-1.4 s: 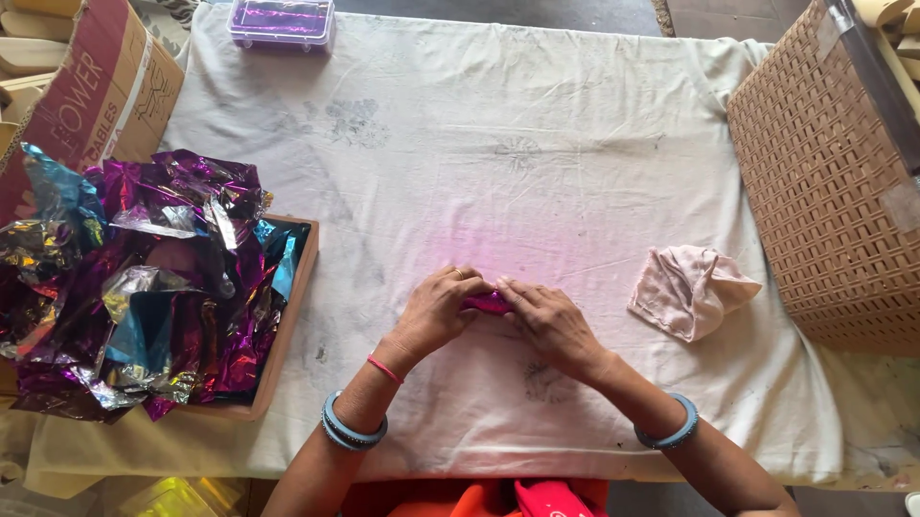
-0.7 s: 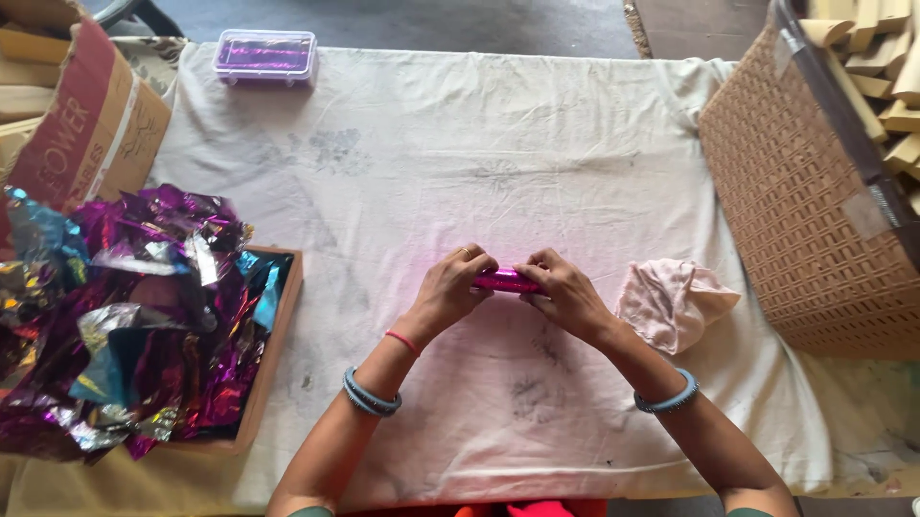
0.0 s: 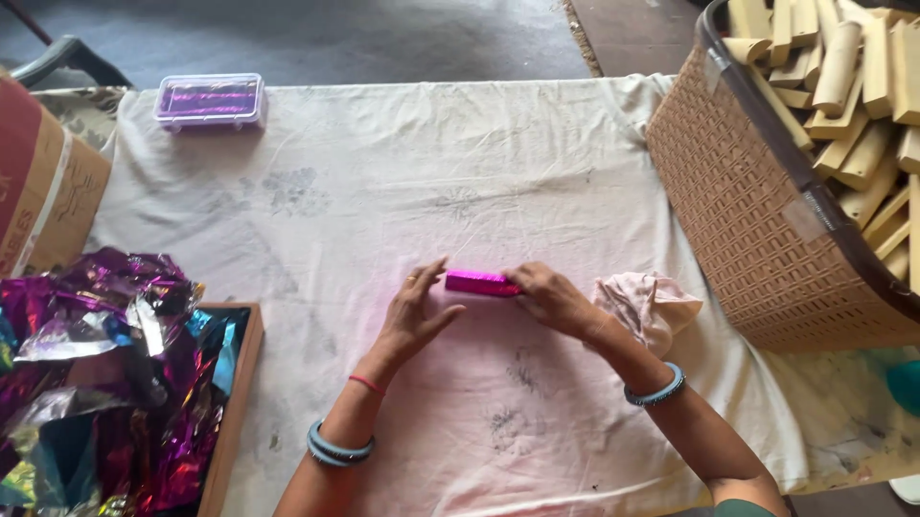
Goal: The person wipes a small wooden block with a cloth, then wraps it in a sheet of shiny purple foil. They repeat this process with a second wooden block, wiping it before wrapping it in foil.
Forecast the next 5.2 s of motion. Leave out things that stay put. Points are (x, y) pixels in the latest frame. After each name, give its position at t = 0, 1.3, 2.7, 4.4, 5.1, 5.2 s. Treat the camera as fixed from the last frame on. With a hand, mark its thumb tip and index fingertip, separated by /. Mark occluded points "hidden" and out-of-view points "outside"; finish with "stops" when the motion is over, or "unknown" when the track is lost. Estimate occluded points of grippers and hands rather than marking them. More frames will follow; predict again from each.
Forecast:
purple foil-wrapped block: (483, 284) (549, 213) stops
left hand: (464, 313)/(450, 260) (441, 306)/(443, 287) (443, 310)/(445, 290) (403, 266)/(435, 273) (409, 261)/(437, 264) (408, 261)/(437, 266)
right hand: (514, 301)/(500, 272) (624, 211)/(630, 209) (897, 73)/outside (878, 85)/(897, 77) (546, 311)/(566, 280) (579, 310)/(601, 267)

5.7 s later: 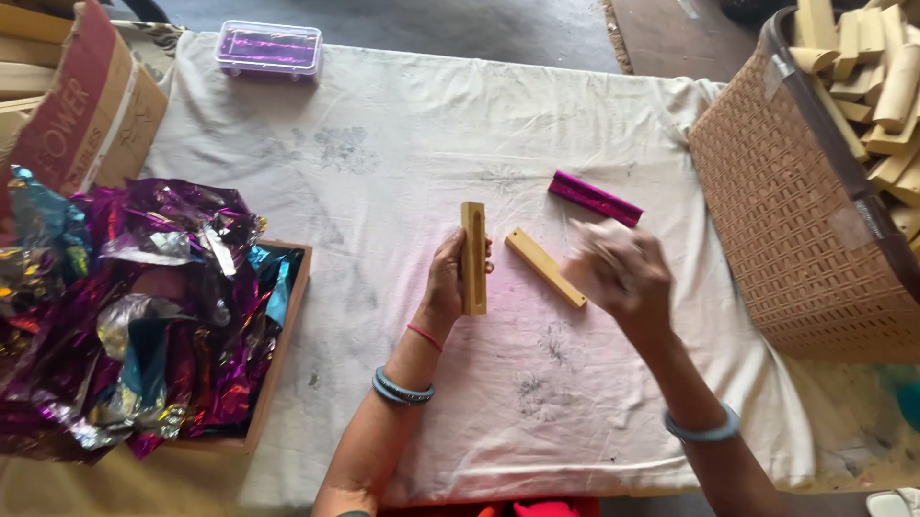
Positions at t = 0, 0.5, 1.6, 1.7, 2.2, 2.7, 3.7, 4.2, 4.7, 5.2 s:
pale pink cloth: (604, 261) (476, 276) (495, 270) (476, 270) (452, 280) (453, 206) (462, 236) (457, 304) (469, 197) (505, 219)
grooved wooden block: (473, 258) (458, 243) (450, 260) (450, 244) (431, 237) (454, 264) (455, 255) (445, 244) (466, 272) (458, 250)
left hand: (458, 227)/(481, 232) (438, 221)/(460, 227) (435, 221)/(453, 229) (435, 220)/(458, 217) (410, 210)/(432, 201) (430, 219)/(459, 201) (449, 222)/(462, 213) (424, 214)/(447, 218) (461, 225)/(480, 230) (449, 218)/(469, 218)
right hand: (595, 259)/(601, 240) (468, 286)/(465, 256) (494, 274)/(491, 258) (482, 276)/(480, 258) (451, 278)/(454, 254) (446, 223)/(457, 191) (465, 232)/(465, 221) (462, 293)/(469, 274) (474, 182)/(480, 165) (505, 192)/(508, 183)

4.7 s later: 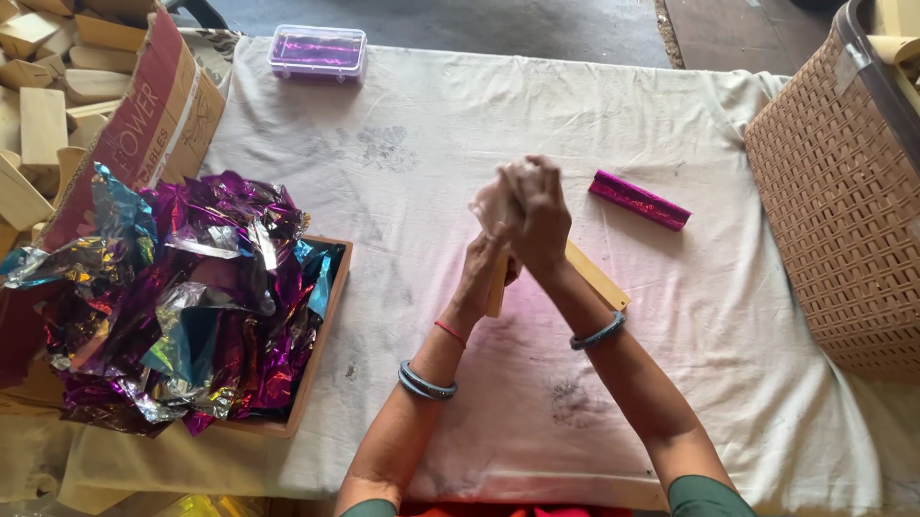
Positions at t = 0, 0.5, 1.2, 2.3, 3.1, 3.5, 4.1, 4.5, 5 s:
purple foil-wrapped block: (640, 200) (640, 200) (640, 200) (640, 200) (640, 200) (640, 200) (630, 197) (627, 198) (623, 183)
pale pink cloth: (503, 198) (539, 220) (513, 280) (529, 264) (586, 367) (606, 387) stops
grooved wooden block: (499, 273) (491, 250) (480, 248) (482, 249) (478, 248) (488, 253) stops
left hand: (494, 226)/(514, 231) (484, 219)/(503, 219) (463, 214)/(484, 200) (464, 213)/(486, 202) (484, 225)/(481, 215) (498, 234)/(481, 215) (502, 240)/(485, 222) stops
right hand: (509, 183)/(515, 166) (539, 193)/(543, 184) (512, 280)/(511, 253) (538, 237)/(531, 243) (560, 311)/(560, 317) (668, 192)/(669, 184) (629, 192)/(628, 185) (626, 201)/(624, 184) (624, 199)/(627, 171)

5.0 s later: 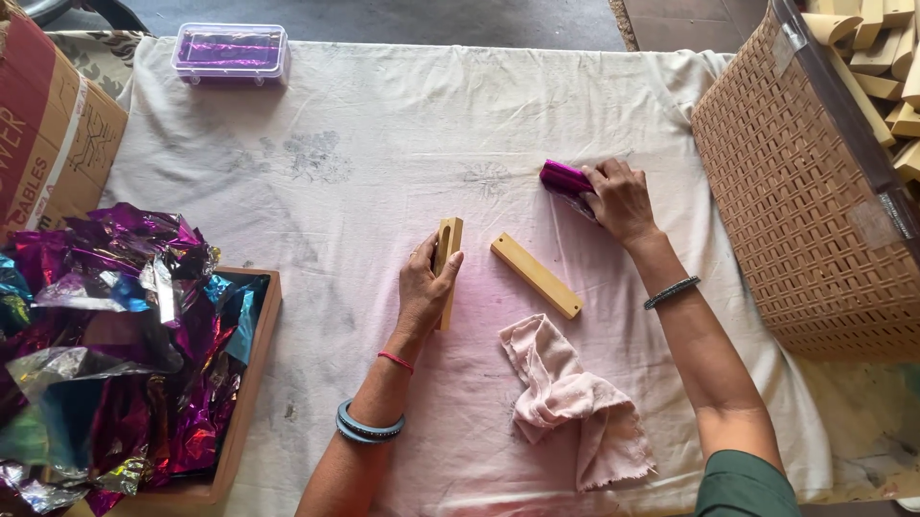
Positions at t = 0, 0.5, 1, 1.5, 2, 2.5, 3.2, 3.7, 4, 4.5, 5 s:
purple foil-wrapped block: (578, 185) (572, 193) (583, 186) (591, 181) (608, 189) stops
pale pink cloth: (574, 398) (574, 398) (574, 398) (574, 398) (574, 398) (538, 391) (456, 300) (608, 276) (597, 269) (537, 290) (552, 282)
grooved wooden block: (447, 273) (446, 273) (448, 273) (447, 274) (436, 267) (435, 267) (434, 251) (380, 286) stops
grooved wooden block: (536, 276) (536, 276) (536, 276) (536, 276) (542, 258) (557, 258) (557, 258) (557, 258) (538, 252) (502, 259) (504, 259)
left hand: (462, 253)/(441, 232) (462, 253)/(441, 232) (463, 255)/(442, 233) (462, 253)/(441, 232) (420, 239)/(446, 238) (419, 236)/(449, 235) (412, 238)/(437, 234) (509, 261)/(497, 210) (524, 270)/(510, 252) (476, 285)/(458, 236) (486, 281)/(482, 258)
right hand: (582, 197)/(583, 169) (580, 196)/(577, 180) (585, 200)/(584, 174) (591, 194)/(598, 162) (542, 286)/(546, 249) (529, 375)/(519, 359) (440, 303)/(445, 290) (636, 256)/(627, 250) (626, 250)/(627, 245) (485, 277)/(486, 268) (493, 265)/(492, 258)

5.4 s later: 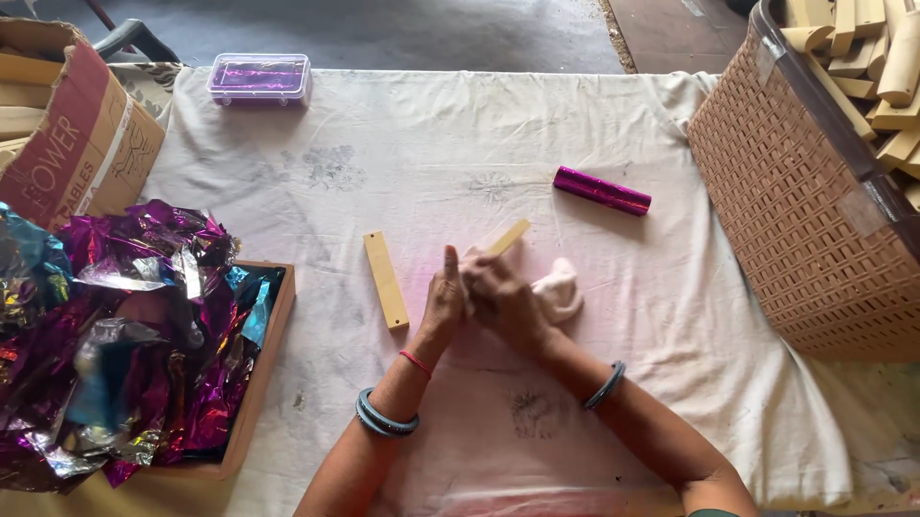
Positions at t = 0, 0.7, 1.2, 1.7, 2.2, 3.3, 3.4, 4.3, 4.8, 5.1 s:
pale pink cloth: (539, 290) (548, 292) (566, 289) (581, 290) (533, 304) (538, 288) (540, 287) (525, 282) (533, 290) (540, 310)
grooved wooden block: (493, 253) (487, 247) (483, 244) (485, 249) (480, 245) (493, 292) (493, 294) (479, 267) (476, 267) (439, 252)
left hand: (447, 251)/(482, 270) (457, 257)/(476, 258) (458, 252)/(478, 265) (467, 255)/(483, 252) (457, 254)/(470, 253) (483, 268)/(506, 298) (492, 270)/(510, 297) (460, 259)/(487, 273) (463, 259)/(488, 277) (433, 248)/(436, 231)
right hand: (474, 283)/(472, 265) (479, 267)/(486, 252) (482, 277)/(476, 264) (505, 255)/(508, 229) (494, 287)/(484, 285) (504, 255)/(519, 223) (512, 250)/(517, 234) (478, 275)/(481, 257) (494, 272)/(493, 249) (473, 318)/(479, 316)

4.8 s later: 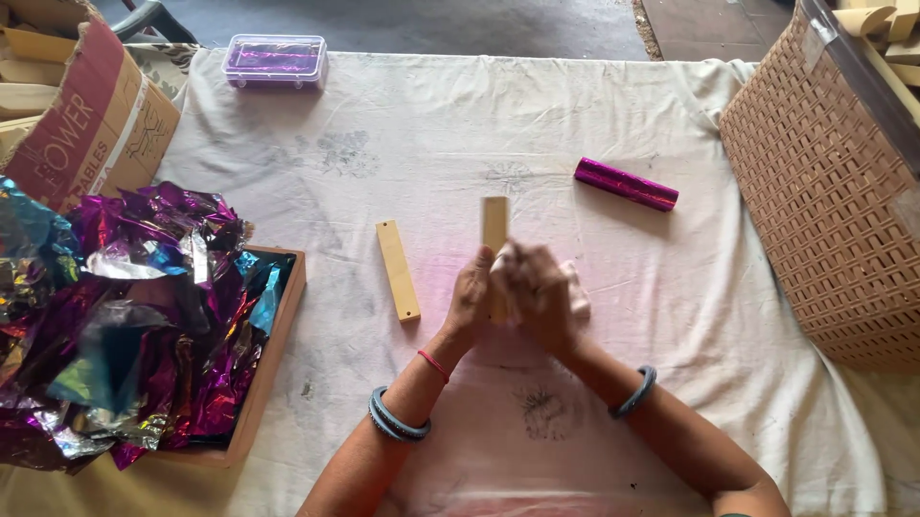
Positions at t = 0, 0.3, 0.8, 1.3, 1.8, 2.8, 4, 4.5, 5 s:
pale pink cloth: (553, 284) (557, 308) (650, 282) stops
grooved wooden block: (397, 270) (397, 270) (397, 270) (400, 255) (503, 271) (500, 270) (509, 274) (513, 251) (510, 258)
grooved wooden block: (494, 258) (458, 241) (514, 269) (532, 266) (518, 270) (515, 271) (518, 281) (515, 267) (512, 271)
left hand: (482, 250)/(506, 269) (451, 237)/(455, 220) (503, 276)/(497, 223) (422, 247)/(385, 228) (504, 257)/(514, 239) (506, 260)/(509, 235) (508, 269)/(500, 254) (475, 278)/(477, 249) (466, 282)/(469, 251)
right hand: (513, 264)/(514, 240) (489, 310)/(495, 309) (504, 265)/(529, 221) (533, 252)/(541, 225) (519, 262)/(529, 226) (517, 267)/(524, 231) (541, 240)/(538, 228) (550, 259)/(543, 230) (553, 272)/(543, 236)

